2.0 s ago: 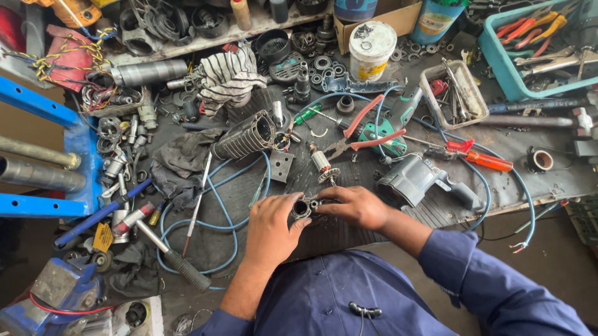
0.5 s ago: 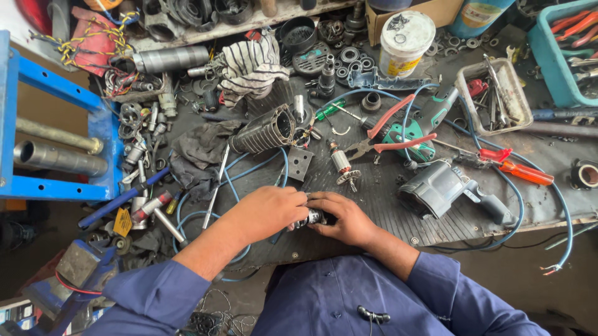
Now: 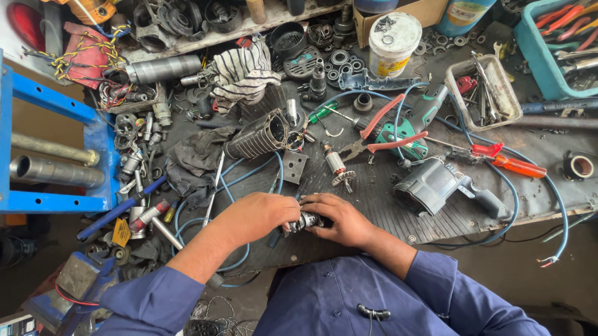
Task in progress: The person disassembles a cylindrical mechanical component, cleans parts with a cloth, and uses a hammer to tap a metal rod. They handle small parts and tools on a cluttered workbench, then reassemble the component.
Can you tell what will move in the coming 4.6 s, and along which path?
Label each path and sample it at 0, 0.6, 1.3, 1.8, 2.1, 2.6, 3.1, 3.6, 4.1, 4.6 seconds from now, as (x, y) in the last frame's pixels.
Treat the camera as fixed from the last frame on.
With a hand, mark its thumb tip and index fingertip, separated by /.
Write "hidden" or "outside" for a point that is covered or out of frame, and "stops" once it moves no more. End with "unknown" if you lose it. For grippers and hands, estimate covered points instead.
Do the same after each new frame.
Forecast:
metal gear housing: (306, 221) (304, 220) (309, 215) (314, 216) (315, 216) (312, 213) (299, 221) (305, 223) (295, 212) (279, 215)
small black gear shaft: hidden hidden hidden hidden hidden (322, 212) (311, 219) (320, 220) (302, 217) (300, 212)
left hand: (287, 224)/(293, 219) (289, 222)/(294, 216) (305, 223)/(301, 207) (308, 223)/(311, 207) (309, 222)/(312, 207) (293, 223)/(284, 204) (296, 239)/(289, 223) (304, 241)/(302, 229) (286, 212)/(277, 193) (286, 240)/(253, 198)
right hand: (315, 232)/(304, 209) (313, 231)/(304, 207) (315, 226)/(306, 201) (317, 226)/(311, 200) (320, 226)/(312, 201) (320, 226)/(320, 203) (320, 235)/(313, 209) (330, 233)/(315, 206) (311, 229)/(305, 208) (300, 218)/(306, 202)

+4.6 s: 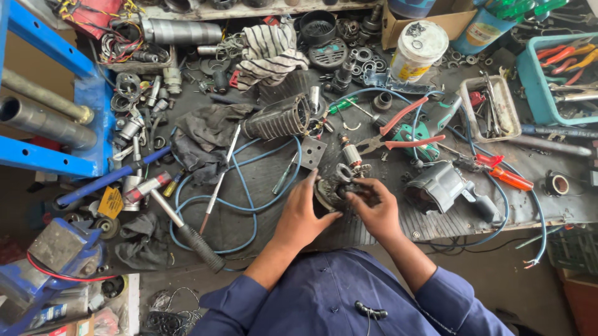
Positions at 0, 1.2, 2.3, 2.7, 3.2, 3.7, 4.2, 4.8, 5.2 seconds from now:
metal gear housing: (332, 190) (343, 192) (396, 185) (389, 177) (381, 176) (385, 180) (384, 181) (388, 185) (385, 188)
small black gear shaft: (349, 190) (362, 201) (396, 191) (392, 183) (391, 182) (393, 182) (396, 180) (398, 184) (396, 187)
left hand: (340, 215)/(313, 169) (352, 226)/(326, 172) (403, 216)/(381, 174) (396, 206)/(373, 167) (394, 206)/(368, 167) (393, 208)/(370, 172) (397, 214)/(371, 173) (397, 215)/(375, 176) (395, 218)/(374, 181)
right hand: (349, 196)/(355, 182) (369, 205)/(377, 202) (404, 199)/(411, 190) (400, 192)/(405, 181) (399, 192)/(405, 178) (401, 189)/(404, 177) (402, 190)/(406, 177) (405, 192)/(411, 180) (404, 194)/(410, 182)

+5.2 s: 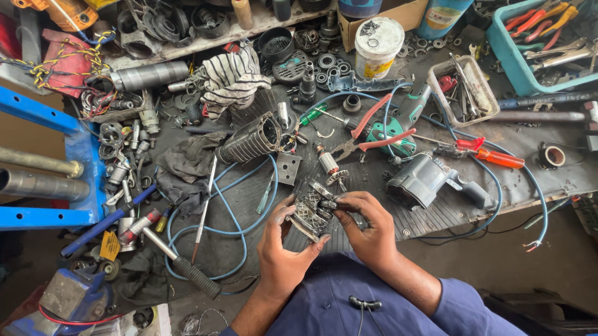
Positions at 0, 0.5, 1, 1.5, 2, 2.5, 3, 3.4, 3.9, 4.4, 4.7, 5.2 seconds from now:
metal gear housing: (310, 212) (311, 215) (310, 215) (308, 214) (307, 213) (306, 210) (299, 212) (298, 213) (299, 216) (275, 214) (261, 215) (260, 218)
small black gear shaft: (327, 206) (326, 209) (324, 209) (321, 209) (324, 209) (328, 208) (325, 213) (331, 203) (339, 190) (295, 117) (254, 108) hidden
left hand: (327, 239)/(295, 208) (329, 244)/(293, 209) (326, 242)/(292, 208) (324, 242)/(289, 209) (321, 241)/(289, 211) (322, 238)/(287, 209) (314, 241)/(279, 212) (308, 236)/(280, 205) (305, 231)/(289, 208) (269, 231)/(256, 210) (255, 233)/(242, 210) (219, 237)/(240, 207)
right hand: (337, 211)/(340, 200) (337, 216)/(335, 205) (336, 216)/(333, 204) (332, 217)/(329, 205) (338, 215)/(335, 203) (343, 216)/(343, 205) (330, 223)/(338, 203) (334, 218)/(341, 201) (348, 194)/(352, 185) (282, 121)/(284, 109) (256, 110)/(248, 103) (259, 167)/(266, 133)

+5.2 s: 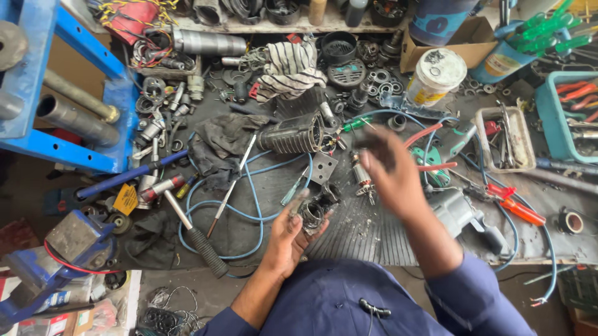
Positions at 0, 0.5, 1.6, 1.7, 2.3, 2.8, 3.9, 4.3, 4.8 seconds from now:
metal gear housing: (316, 209) (339, 221) (327, 223) stops
dark grey rag: (224, 147) (224, 147) (258, 248) (263, 252) (261, 268) (194, 223) (245, 267) (148, 243) (165, 228)
left hand: (297, 217)/(308, 193) (309, 217)/(308, 197) (117, 276)/(173, 263) (85, 330)/(159, 286) outside (41, 253)/(88, 237) (142, 292)/(165, 291) (7, 288)/(8, 275) (72, 268)/(81, 242)
right hand: (358, 160)/(366, 129) (339, 243)/(342, 216) (107, 335)/(128, 294) (154, 295)/(181, 266) (206, 279)/(169, 264) (229, 312)/(156, 274) outside/(81, 290) (164, 323)/(178, 287) (218, 324)/(250, 302)

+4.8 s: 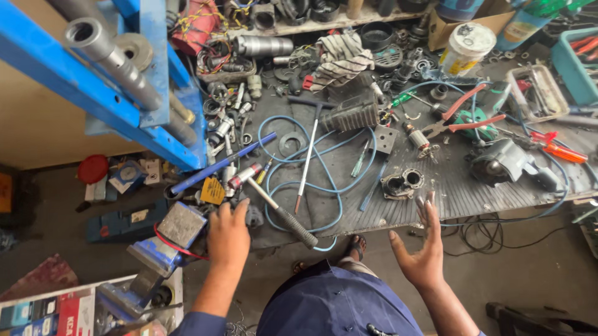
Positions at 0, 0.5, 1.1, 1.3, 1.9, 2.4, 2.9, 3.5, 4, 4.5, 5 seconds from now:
metal gear housing: (402, 184) (402, 184) (402, 184) (402, 184) hidden hidden hidden (409, 190) (323, 240) (164, 323) (129, 280)
dark grey rag: (249, 215) (251, 89) (246, 110) stops
white striped cloth: (341, 60) (341, 60) (341, 60) (346, 50) (415, 167) (461, 109) (407, 169) (311, 163) stops
left hand: (241, 221)/(247, 197) (272, 101)/(271, 77) (379, 71)/(369, 41) (421, 42)/(416, 26) (555, 137)/(545, 127) outside (557, 139)/(544, 117) (430, 193)/(421, 184) (367, 323)/(322, 295) outside outside
right hand: (393, 234)/(429, 202) (430, 242)/(463, 213) (526, 221)/(561, 195) (540, 191)/(572, 161) (545, 142)/(529, 129) outside (595, 149)/(529, 143) (476, 178)/(462, 159) (367, 283)/(339, 264) outside (69, 330)/(50, 290)

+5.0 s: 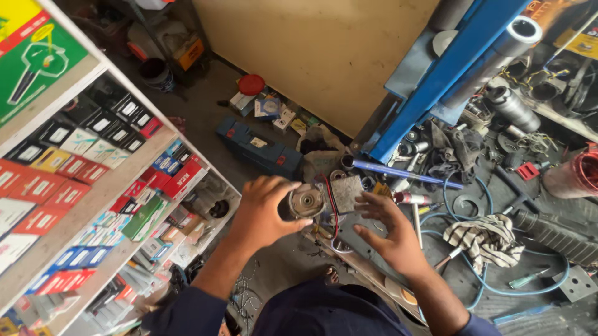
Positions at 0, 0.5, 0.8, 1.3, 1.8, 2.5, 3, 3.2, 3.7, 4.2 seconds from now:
metal gear housing: (304, 202) (302, 189) (290, 186) (286, 188) (288, 185) (291, 182) (294, 182) (293, 183) stops
steel vise handle: hidden hidden hidden (228, 204) (236, 217) (229, 166) (232, 171) (246, 216) (244, 217) (249, 223)
left hand: (309, 224)/(298, 183) (292, 214)/(287, 170) (264, 200)/(256, 153) (214, 176)/(221, 201) (222, 214)/(254, 236) (189, 154)/(217, 176) (185, 160)/(213, 188) (232, 212)/(266, 235) (231, 207)/(256, 232) (221, 211)/(228, 240)
right hand: (354, 230)/(361, 191) (305, 205)/(293, 154) (288, 201)/(274, 163) (285, 196)/(269, 160) (290, 193)/(274, 160) (292, 189)/(276, 156) (297, 189)/(281, 155) (298, 189)/(282, 155) (289, 183)/(275, 159) (288, 194)/(280, 160)

